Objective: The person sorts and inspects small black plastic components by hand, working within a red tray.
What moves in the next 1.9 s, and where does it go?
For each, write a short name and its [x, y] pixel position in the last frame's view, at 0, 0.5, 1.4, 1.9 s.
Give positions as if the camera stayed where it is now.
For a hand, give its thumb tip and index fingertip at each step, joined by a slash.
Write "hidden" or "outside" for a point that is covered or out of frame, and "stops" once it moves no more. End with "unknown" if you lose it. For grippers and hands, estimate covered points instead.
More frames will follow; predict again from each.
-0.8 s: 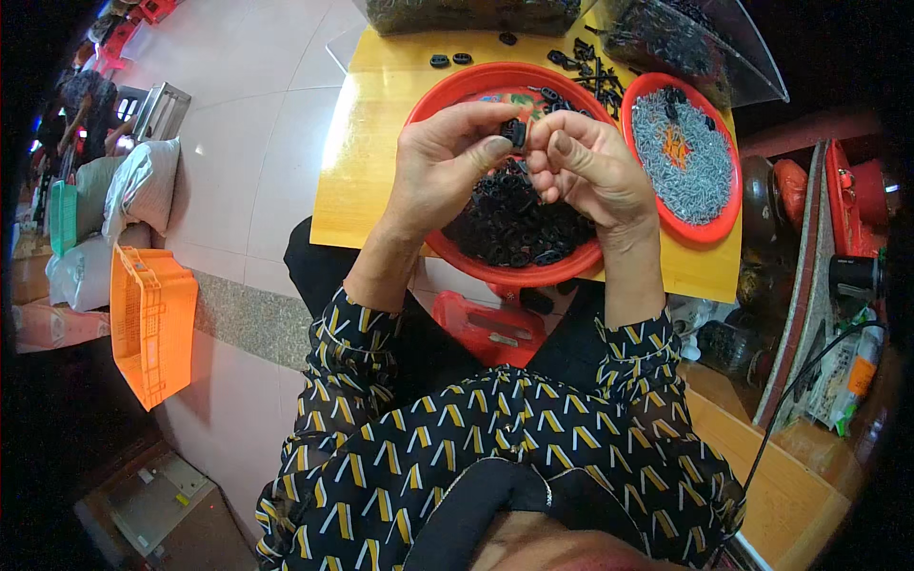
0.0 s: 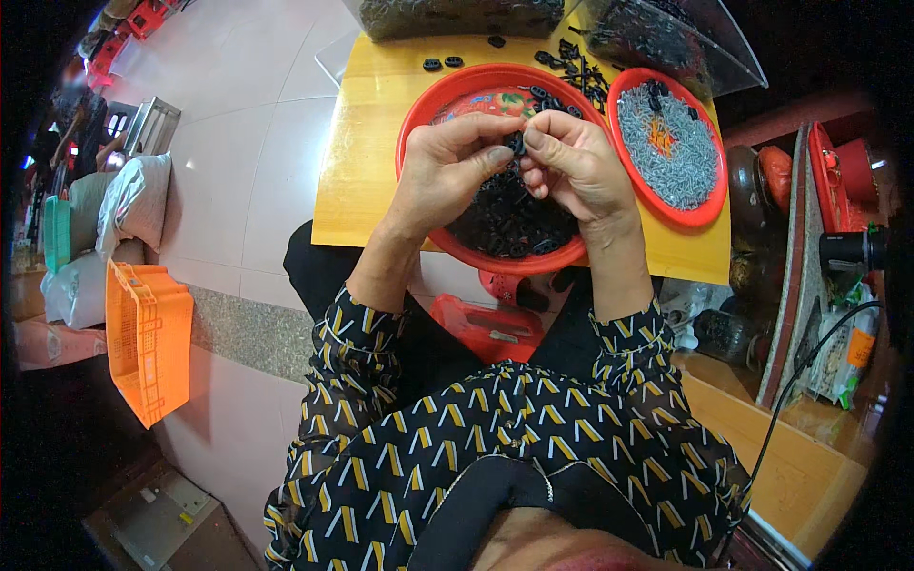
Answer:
small black plastic component: [517, 141] [516, 134] [513, 130] [542, 105]
left hand: [509, 152]/[518, 123] [509, 144]/[516, 112] [506, 143]/[510, 111] [502, 144]/[504, 106]
right hand: [535, 128]/[527, 138] [548, 127]/[535, 135] [552, 118]/[539, 126] [546, 115]/[548, 118]

